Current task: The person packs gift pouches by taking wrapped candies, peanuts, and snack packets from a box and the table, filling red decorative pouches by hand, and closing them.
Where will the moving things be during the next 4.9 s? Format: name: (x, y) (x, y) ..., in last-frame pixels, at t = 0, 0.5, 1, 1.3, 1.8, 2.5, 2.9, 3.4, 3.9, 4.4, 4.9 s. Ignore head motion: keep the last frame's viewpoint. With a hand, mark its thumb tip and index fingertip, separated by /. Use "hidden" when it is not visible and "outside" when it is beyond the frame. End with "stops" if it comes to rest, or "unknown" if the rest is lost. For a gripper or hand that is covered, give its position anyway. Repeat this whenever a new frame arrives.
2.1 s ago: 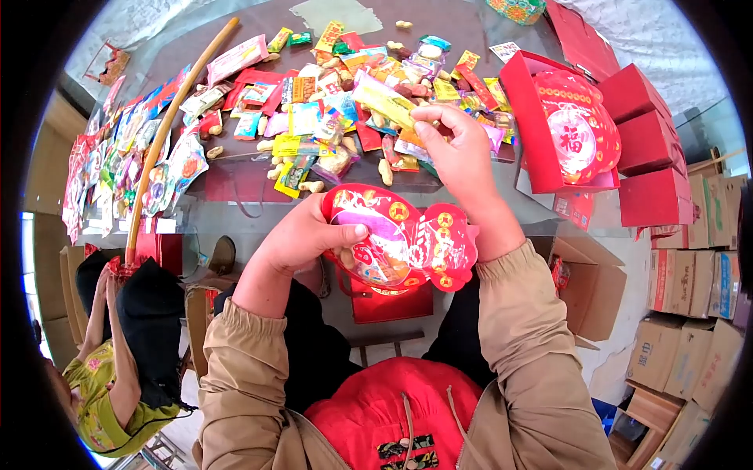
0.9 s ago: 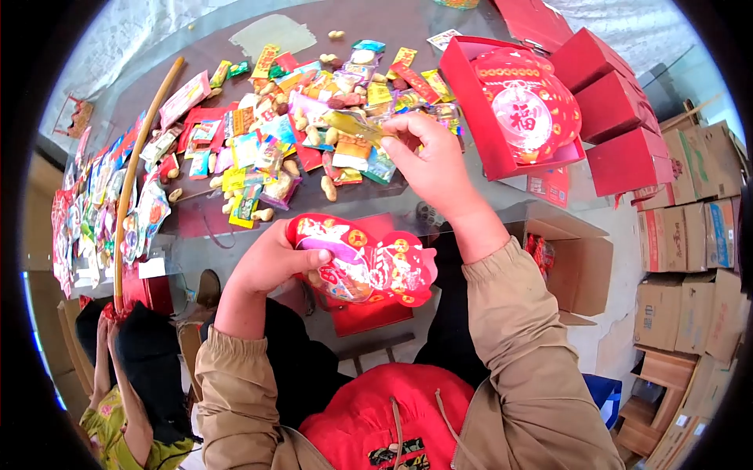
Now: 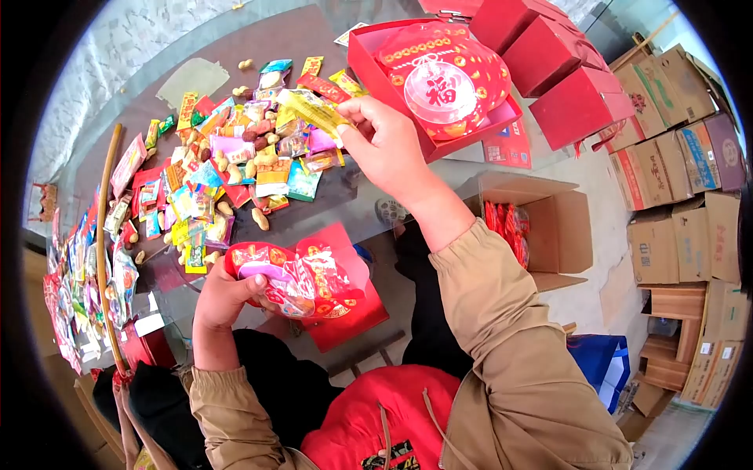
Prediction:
red decorative gift pouch with clear window: (294, 280) (295, 282) (297, 282) (289, 279) (287, 267) (240, 240) (165, 279) (143, 288) (140, 289) (149, 276) (171, 251)
long yellow snack packet: (315, 114) (298, 127) (538, 71) (525, 116) (534, 150) (436, 232) (349, 320) (254, 317) (238, 318) (230, 299) (230, 299)
left hand: (265, 275)/(270, 259) (267, 278)/(272, 265) (267, 279)/(269, 261) (264, 277)/(265, 254) (255, 270)/(254, 241) (215, 262)/(219, 235) (155, 311)/(160, 281) (133, 322)/(138, 289) (127, 321)/(133, 291) (136, 310)/(145, 281) (155, 288)/(162, 263)
right hand: (342, 131)/(341, 116) (328, 138)/(326, 121) (543, 96)/(547, 90) (530, 130)/(530, 124) (533, 168)/(534, 163) (457, 240)/(448, 237) (383, 313)/(371, 310) (275, 323)/(266, 317) (260, 314)/(247, 310) (296, 373)/(281, 362) (335, 282)/(327, 272)

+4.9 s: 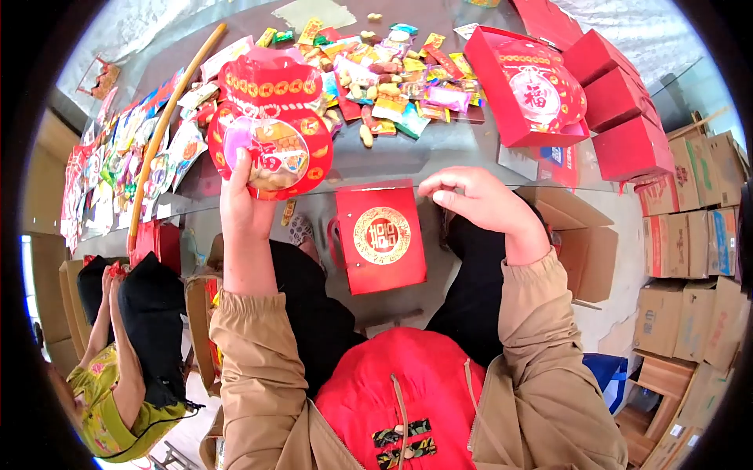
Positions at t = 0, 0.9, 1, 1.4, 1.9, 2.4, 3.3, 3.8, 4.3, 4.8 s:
red decorative gift pouch with clear window: (271, 127) (317, 124) (320, 124) (333, 128) (356, 137) (357, 143) (357, 149) (356, 150) (358, 150) (362, 145)
orange and white snack packet: (389, 107) (389, 107) (389, 107) (425, 77) (410, 93) hidden hidden hidden hidden hidden
left hand: (237, 152)/(251, 137) (285, 138)/(285, 126) (289, 136)/(288, 125) (307, 135)/(304, 125) (332, 141)/(332, 131) (331, 150)/(335, 143) (340, 147)/(336, 137) (339, 151)/(336, 143) (344, 143)/(340, 139) (344, 142)/(340, 132)
right hand: (436, 197)/(426, 190) (397, 120)/(396, 100) (397, 115)/(396, 98) (434, 73)/(434, 68) (420, 93)/(421, 82) (408, 117)/(399, 117) (404, 120)/(398, 135) (393, 141)/(387, 132) (392, 140)/(392, 134) (386, 136)/(390, 102)

